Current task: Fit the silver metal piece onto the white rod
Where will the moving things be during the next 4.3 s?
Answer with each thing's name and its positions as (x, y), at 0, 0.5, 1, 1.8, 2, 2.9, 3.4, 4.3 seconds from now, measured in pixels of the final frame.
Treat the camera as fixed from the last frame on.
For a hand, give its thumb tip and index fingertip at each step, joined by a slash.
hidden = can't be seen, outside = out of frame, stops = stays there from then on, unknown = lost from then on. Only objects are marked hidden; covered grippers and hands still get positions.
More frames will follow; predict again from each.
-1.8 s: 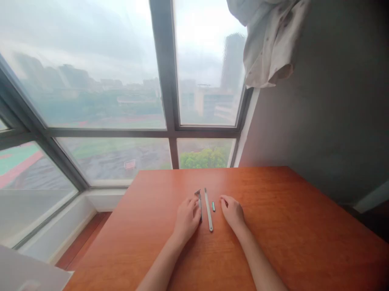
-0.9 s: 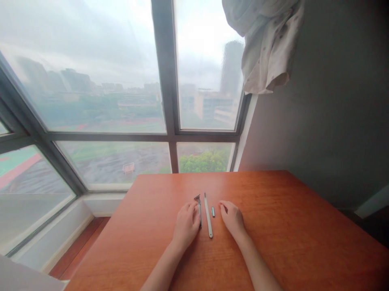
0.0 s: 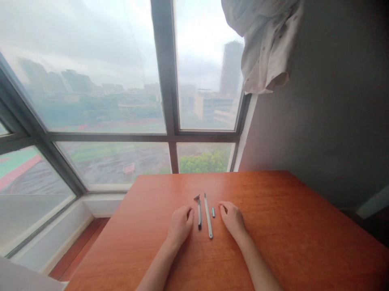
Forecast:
silver and black razor handle: (199, 213) (199, 213) (199, 212) (193, 207) (195, 209) (207, 216) (204, 219) (204, 216)
teal and silver razor cartridge: (196, 197) (196, 197) (196, 197) (190, 203) (195, 196) (214, 205) (212, 212) (212, 212)
left hand: (192, 211)/(194, 217) (192, 211)/(193, 219) (199, 213)/(201, 207) (195, 221)/(197, 217) (194, 220)/(196, 212) (208, 216)/(210, 222) (203, 210)/(202, 232) (205, 210)/(196, 230)
right hand: (223, 206)/(218, 205) (223, 207)/(217, 207) (223, 207)/(217, 207) (222, 207)/(217, 208) (222, 208)/(216, 208) (216, 212)/(211, 201) (214, 221)/(209, 207) (212, 220)/(209, 207)

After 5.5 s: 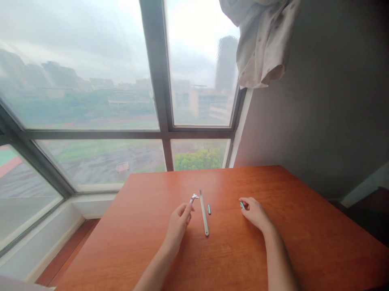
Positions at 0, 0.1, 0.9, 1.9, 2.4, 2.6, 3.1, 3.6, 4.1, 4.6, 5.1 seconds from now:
silver and black razor handle: (191, 203) (191, 203) (193, 203) (191, 204) (188, 201) (187, 202) (187, 210) stops
white toothbrush: (204, 213) (204, 213) (204, 213) (202, 210) (207, 197) (212, 198) (208, 201) stops
left hand: (191, 204)/(193, 213) (192, 204)/(193, 213) (193, 205)/(194, 214) (192, 205)/(194, 209) (189, 203)/(192, 205) (189, 202)/(193, 204) (188, 203)/(193, 206) stops
right hand: (245, 208)/(239, 202) (247, 209)/(240, 202) (248, 206)/(243, 201) (202, 214)/(205, 214) (210, 203)/(207, 204) (213, 201)/(209, 208) (211, 203)/(208, 210) stops

